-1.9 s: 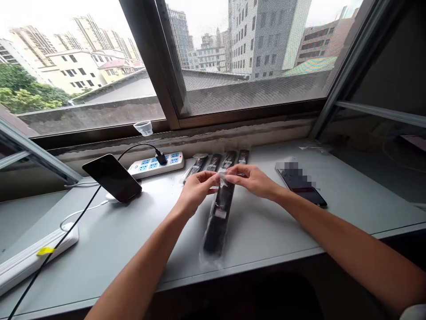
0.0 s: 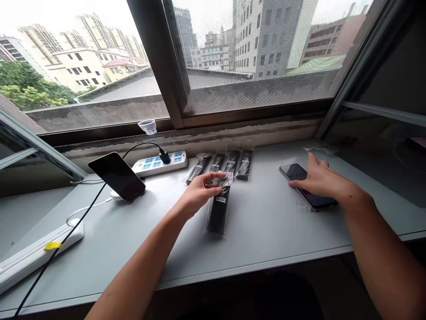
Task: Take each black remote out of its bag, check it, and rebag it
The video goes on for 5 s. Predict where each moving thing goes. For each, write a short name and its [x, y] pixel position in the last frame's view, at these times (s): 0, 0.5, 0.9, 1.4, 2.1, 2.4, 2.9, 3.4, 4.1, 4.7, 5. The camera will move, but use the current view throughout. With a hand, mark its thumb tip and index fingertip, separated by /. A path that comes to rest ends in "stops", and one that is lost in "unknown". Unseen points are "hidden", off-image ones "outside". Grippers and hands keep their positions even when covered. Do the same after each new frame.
black remote in clear bag: [219, 207] [220, 204] [221, 207] [235, 190] [263, 166] [264, 156] stops
black remote: [245, 164] [245, 164] [245, 164] [249, 161] [253, 158] [230, 142] [232, 150] [237, 168] [247, 179] [228, 172] [229, 179]
clear plastic bag: [245, 163] [245, 163] [245, 163] [249, 159] [253, 156] [235, 143] [228, 147] [177, 159] [224, 200] stops
black smartphone: [307, 187] [312, 180] stops
left hand: [225, 190]/[226, 177] [227, 190]/[226, 169] [232, 191]/[226, 170] [234, 180]/[226, 169] [249, 169]/[240, 159] [223, 144]/[214, 128] [206, 139]/[207, 132] [220, 177]/[228, 152] [231, 188]/[229, 157] [220, 180]/[221, 164] [228, 186]/[235, 174]
right hand: [288, 180]/[307, 157] [248, 172]/[248, 157] [224, 181]/[223, 173] [239, 168]/[238, 155] [258, 158]/[258, 158] [251, 149]/[249, 155] [241, 155]/[238, 160] [238, 171]/[230, 166] [239, 170]/[232, 165] [240, 171]/[242, 171] [236, 179]/[234, 178]

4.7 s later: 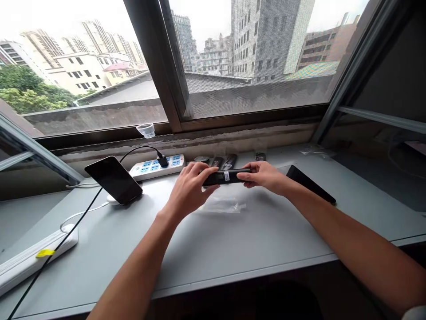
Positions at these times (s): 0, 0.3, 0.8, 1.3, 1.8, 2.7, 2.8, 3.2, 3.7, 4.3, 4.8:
black remote: [225, 177] [225, 184] [210, 176] [210, 177] [211, 178] [230, 186] [230, 186] [240, 169] [244, 170] [230, 189] [224, 233]
clear plastic bag: [221, 206] [221, 206] [221, 206] [221, 206] [221, 206] [221, 206] [221, 206] [221, 206] [217, 194] [223, 235] [224, 228]
black battery cover: hidden hidden [237, 169] [237, 168] [237, 171] [243, 186] [242, 186] hidden hidden hidden hidden
left hand: [218, 184]/[219, 168] [226, 191]/[232, 178] [209, 183]/[209, 171] [209, 184]/[209, 172] [208, 184]/[209, 172] [228, 194]/[233, 180] [230, 195]/[235, 181] [228, 213]/[231, 184] [226, 206]/[227, 184] [231, 181]/[226, 185] [228, 178]/[219, 176]
right hand: [237, 175]/[240, 175] [233, 183]/[232, 182] [242, 172]/[240, 171] [241, 177]/[239, 174] [241, 179]/[236, 167] [234, 180]/[243, 183] [235, 184]/[236, 184] [244, 172]/[240, 158] [241, 173]/[254, 149] [235, 178]/[234, 162] [230, 188]/[226, 177]

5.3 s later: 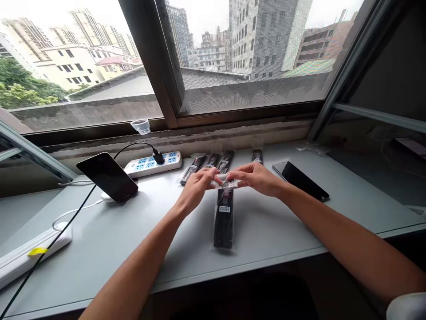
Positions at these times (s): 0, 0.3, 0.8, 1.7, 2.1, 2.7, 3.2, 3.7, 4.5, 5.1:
black remote: [224, 218] [232, 185] [238, 180] [244, 156] [244, 156] [244, 156] [244, 156] [244, 156] hidden hidden
black remote: [225, 162] [225, 162] [226, 161] [202, 151] [216, 163] [225, 173] [237, 189] [223, 174] [209, 174] [203, 172]
clear plastic bag: [224, 214] [232, 182] [238, 178] [244, 155] [244, 155] [244, 155] [244, 155] [244, 155] hidden hidden
clear plastic bag: [226, 160] [226, 160] [227, 159] [205, 152] [205, 155] [196, 182] [208, 191] stops
left hand: [218, 171]/[222, 184] [228, 185]/[230, 179] [229, 173]/[221, 169] [189, 144]/[178, 126] [178, 135]/[181, 126] [206, 185]/[211, 170] [225, 191]/[228, 164] [219, 187]/[220, 169] [209, 182]/[209, 169] [200, 179]/[201, 166]
right hand: [232, 176]/[226, 180] [239, 166]/[238, 163] [233, 188]/[238, 174] [238, 155]/[229, 166] [235, 162]/[229, 170] [237, 167]/[237, 159] [226, 180]/[224, 175] [231, 173]/[232, 169] [234, 170]/[233, 166] [238, 175]/[234, 163]

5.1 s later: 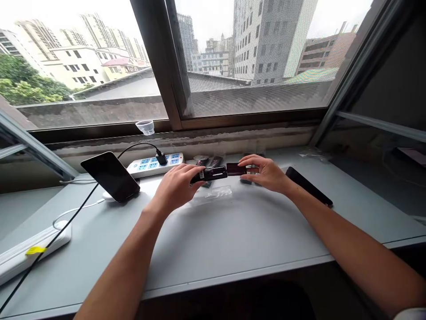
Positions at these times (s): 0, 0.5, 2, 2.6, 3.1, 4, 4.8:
black remote: [208, 174] [210, 174] [244, 174] [235, 174] [228, 193] [222, 219] [234, 170]
clear plastic bag: [210, 194] [210, 194] [210, 194] [215, 193] [214, 235] [220, 217] [234, 167]
left hand: [204, 181]/[205, 169] [205, 181]/[208, 168] [217, 205]/[218, 184] [231, 196]/[231, 181] [228, 178]/[223, 185] [228, 179]/[222, 170] [231, 185]/[234, 164]
right hand: [242, 179]/[238, 167] [242, 169]/[238, 172] [238, 179]/[256, 150] [234, 178]/[246, 153] [231, 180]/[231, 166] [230, 186]/[222, 183] [240, 167]/[237, 162]

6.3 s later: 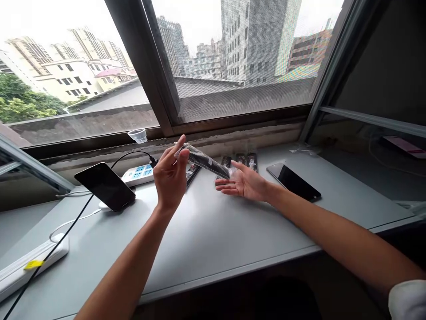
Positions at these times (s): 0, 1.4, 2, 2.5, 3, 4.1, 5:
black remote: [207, 163] [236, 174] [214, 177] [213, 182] [200, 179] [201, 176] [226, 175]
clear plastic bag: [210, 164] [211, 193] [208, 203] stops
left hand: [187, 150]/[185, 138] [216, 203]/[216, 180] [213, 186]/[211, 171] [214, 189]/[215, 177] [199, 186]/[199, 174] [200, 183]/[200, 170] [223, 193]/[223, 171]
right hand: [230, 162]/[220, 176] [235, 159]/[235, 161] [226, 178]/[227, 177] [226, 182]/[226, 179] [233, 176]/[235, 175] [231, 176]/[226, 172] [230, 177]/[228, 172]

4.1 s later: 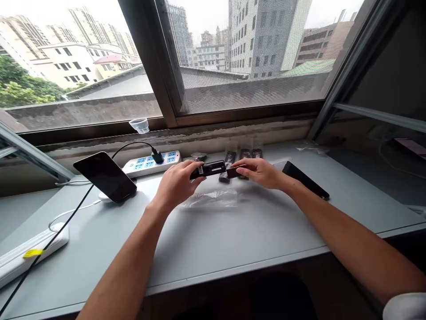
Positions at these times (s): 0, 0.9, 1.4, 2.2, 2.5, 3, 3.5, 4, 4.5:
black remote: [208, 170] [237, 171] [243, 166] [222, 196] [213, 220] [221, 195] [214, 167] stops
black remote in clear bag: [193, 167] [193, 167] [193, 167] [193, 167] [193, 167] [193, 167] [193, 167] [197, 163] [189, 152]
clear plastic bag: [213, 199] [213, 199] [213, 193] [215, 224] [214, 216] [222, 191] [215, 164] stops
left hand: [204, 177]/[204, 164] [229, 188]/[230, 166] [219, 200]/[223, 181] [225, 173]/[221, 179] [218, 167]/[216, 171] [229, 190]/[230, 172] [212, 173]/[217, 160] [202, 167]/[195, 157] [190, 158]/[180, 139]
right hand: [237, 171]/[230, 168] [236, 173]/[234, 167] [240, 168]/[251, 140] [229, 174]/[227, 169] [228, 179]/[223, 165] [234, 171]/[228, 168] [234, 165]/[231, 163] [234, 167]/[231, 167] [232, 171]/[230, 170]

